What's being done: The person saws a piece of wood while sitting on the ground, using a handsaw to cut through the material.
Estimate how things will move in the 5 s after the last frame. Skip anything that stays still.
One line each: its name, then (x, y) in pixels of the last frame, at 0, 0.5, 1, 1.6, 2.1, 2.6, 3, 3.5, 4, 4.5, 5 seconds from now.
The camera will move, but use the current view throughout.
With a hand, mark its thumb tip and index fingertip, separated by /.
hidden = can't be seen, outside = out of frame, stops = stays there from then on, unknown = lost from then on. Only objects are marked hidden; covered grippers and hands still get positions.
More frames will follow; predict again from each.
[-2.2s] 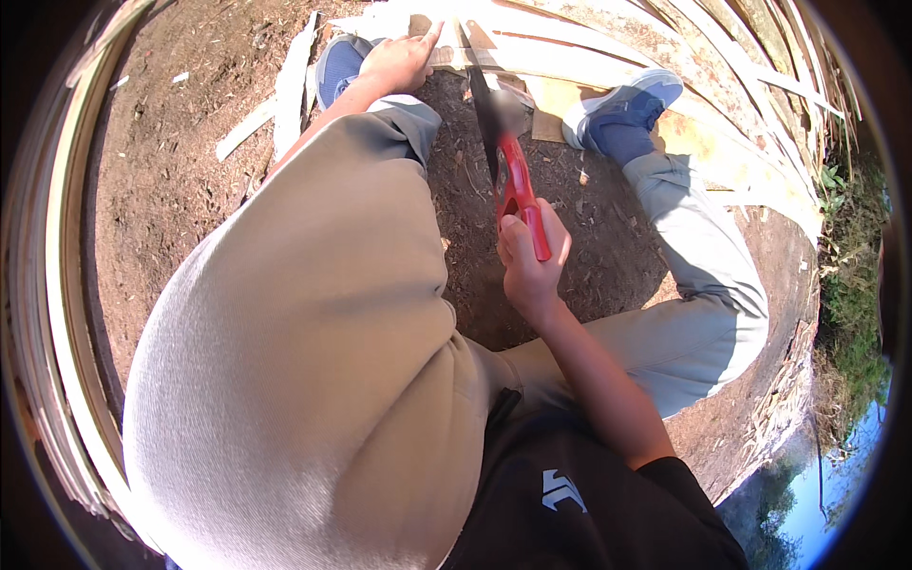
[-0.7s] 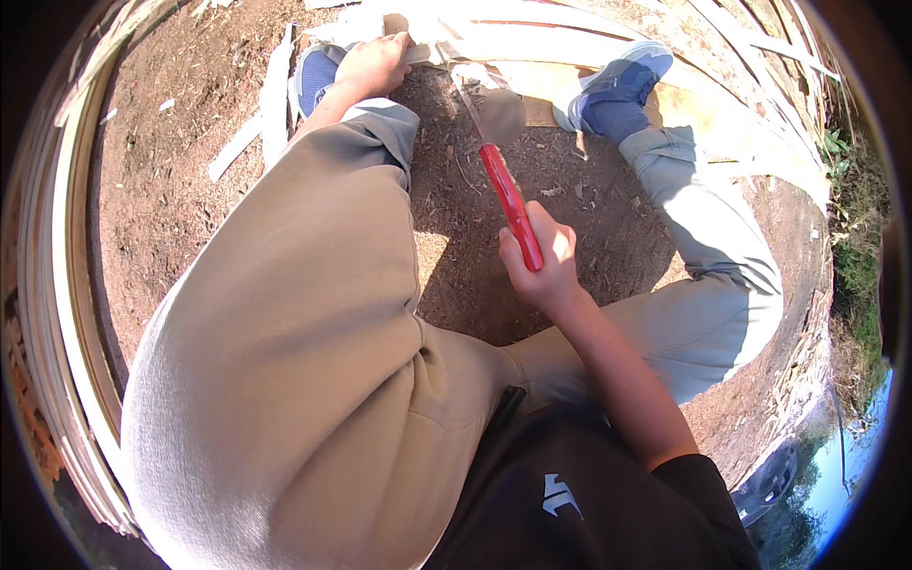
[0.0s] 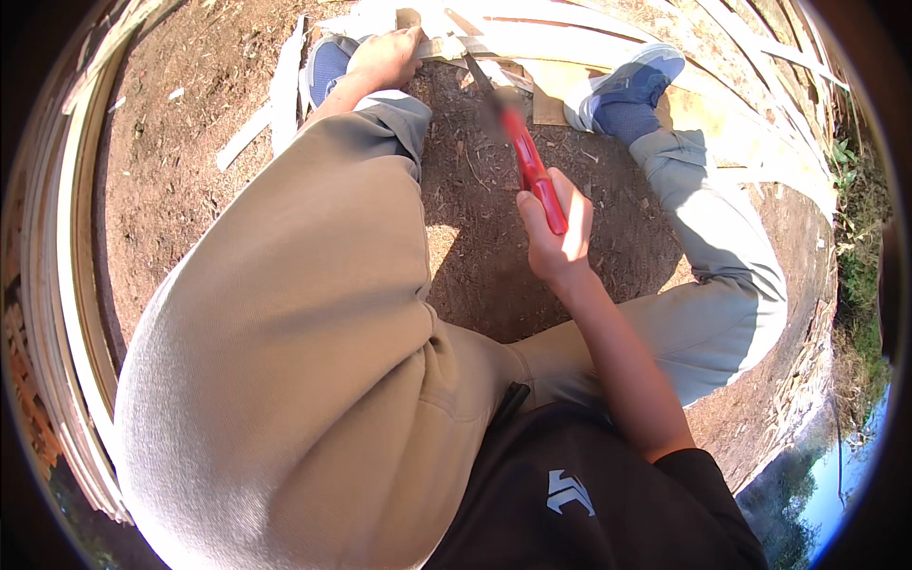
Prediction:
handsaw with red handle: (507, 117) (524, 146) (499, 63) (497, 141) (490, 69) (495, 136) (503, 146) (453, 158) (512, 97) (511, 137) (508, 136)
right hand: (520, 187)/(535, 201) (537, 226)/(543, 230) (500, 145)/(518, 161) (501, 214)/(517, 226) (497, 144)/(507, 158) (503, 201)/(513, 212) (506, 201)/(508, 204) (467, 250)/(480, 254) (518, 181)/(524, 191) (516, 220)/(524, 227) (509, 214)/(514, 222)

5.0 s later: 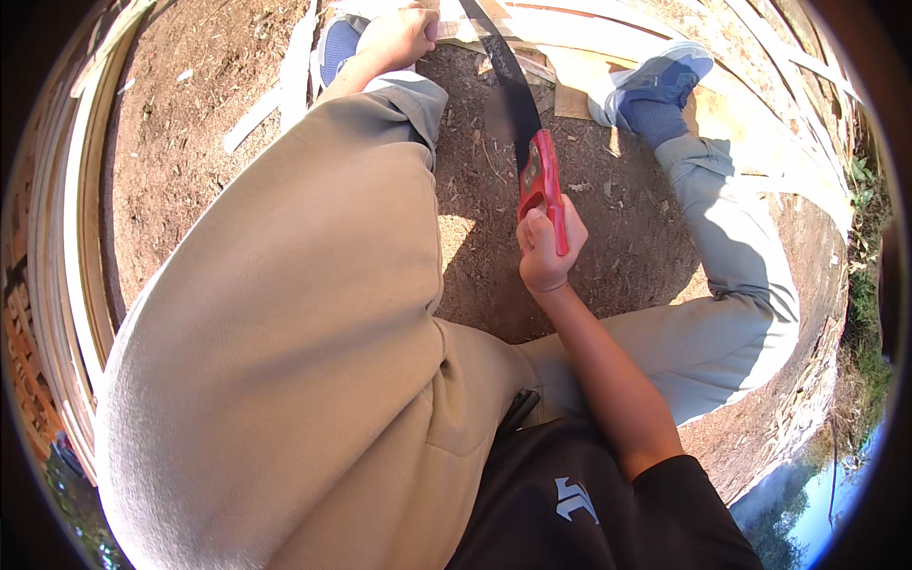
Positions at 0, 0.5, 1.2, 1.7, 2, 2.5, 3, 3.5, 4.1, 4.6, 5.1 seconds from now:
handsaw with red handle: (527, 128) (546, 209) (525, 140) (523, 98) (501, 73) (539, 104) (524, 77) (515, 74) (557, 136) (654, 210) (617, 161)
short pale wooden strips: (453, 30) (453, 32) (459, 29) (461, 32) (462, 30) (460, 30) (467, 31) (453, 30) (457, 29) (458, 31) (472, 34)
right hand: (525, 210)/(530, 218) (561, 298)/(560, 299) (554, 216)/(560, 228) (540, 162)/(549, 181) (519, 154)/(529, 167) (554, 185)/(560, 199) (536, 160)/(531, 153) (526, 156)/(538, 176) (556, 234)/(566, 243) (642, 313)/(650, 322) (576, 268)/(597, 274)

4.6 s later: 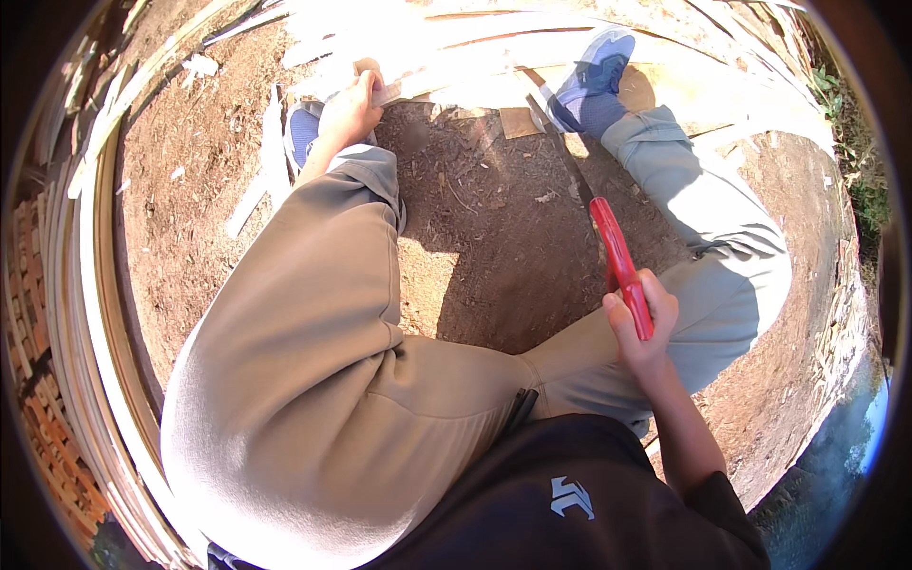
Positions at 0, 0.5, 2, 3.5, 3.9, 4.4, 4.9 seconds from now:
handsaw with red handle: (590, 199) (534, 170) (518, 178) (506, 177) stops
short pale wooden strips: (399, 90) (412, 89) (389, 98) (332, 109) (355, 101) (353, 97) (343, 105)
left hand: (380, 106)/(375, 85) (390, 109)/(381, 85) (365, 124)/(369, 108) (317, 113)/(298, 106) (320, 111)/(304, 103) (330, 104)/(318, 97) (315, 113)/(301, 108)
right hand: (608, 295)/(620, 302) (533, 272)/(554, 272) (543, 298)/(541, 282) (376, 121)/(357, 97) (344, 49)/(349, 31) (384, 48)/(379, 21) (326, 70)/(323, 63)

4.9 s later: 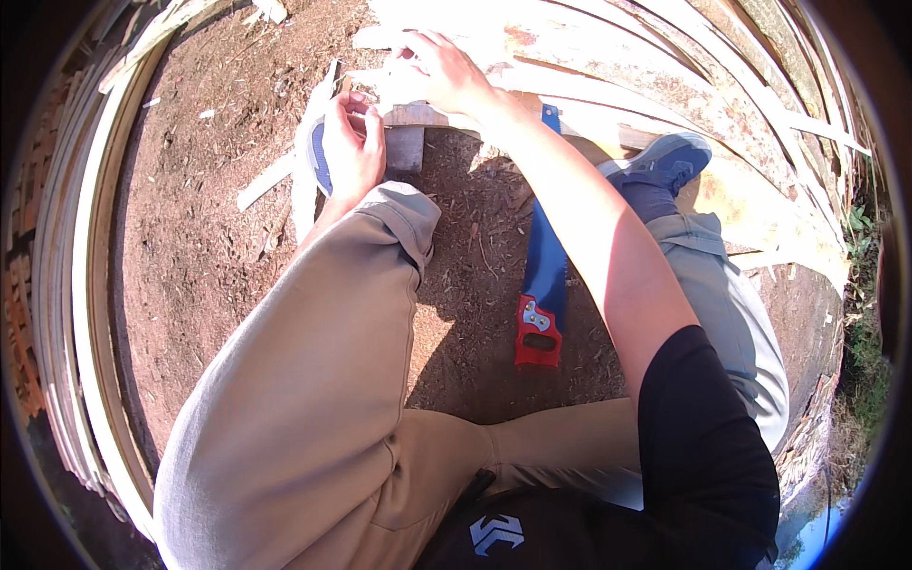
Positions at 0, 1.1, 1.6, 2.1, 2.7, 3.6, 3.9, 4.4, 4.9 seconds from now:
short pale wooden strips: (408, 114) (393, 108) (392, 109) (398, 111) (405, 120) (675, 146) (651, 168) (634, 164) (621, 147)
left hand: (375, 112)/(362, 100) (349, 114)/(351, 108) (334, 111)/(336, 108) (328, 110)/(333, 107) (332, 107)/(345, 108) (364, 108)/(375, 111) (375, 107)/(381, 112) (386, 110)/(388, 116) unknown
right hand: (404, 68)/(403, 58) (361, 94)/(375, 111) (366, 91)/(374, 106) (365, 90)/(379, 108) (367, 98)/(376, 112) (728, 122)/(720, 123) (676, 149)/(680, 161) (673, 145)/(681, 142) (640, 157)/(624, 137)

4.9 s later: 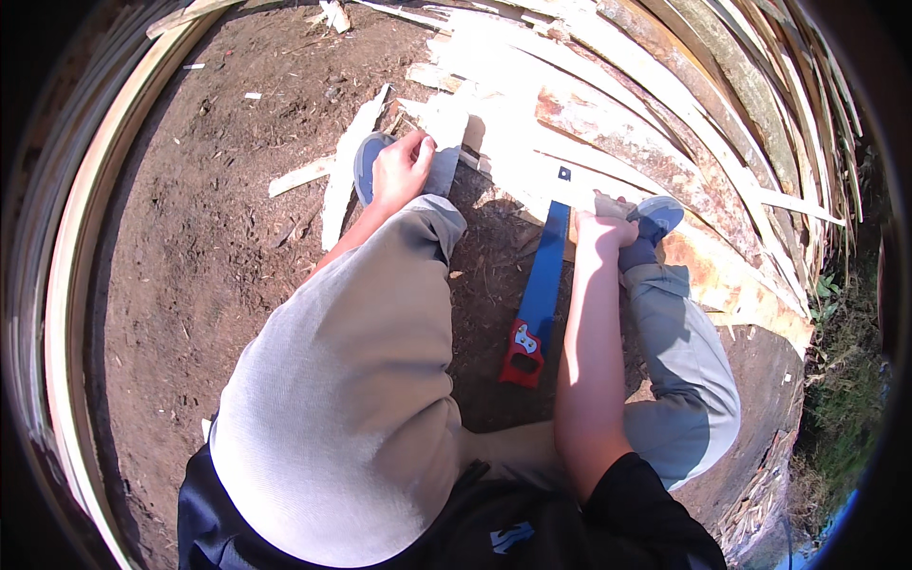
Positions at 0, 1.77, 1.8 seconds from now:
short pale wooden strips: (610, 208) (497, 174) (498, 177)
right hand: (625, 218)/(614, 200) (494, 199)/(490, 198) (492, 202)/(491, 199)

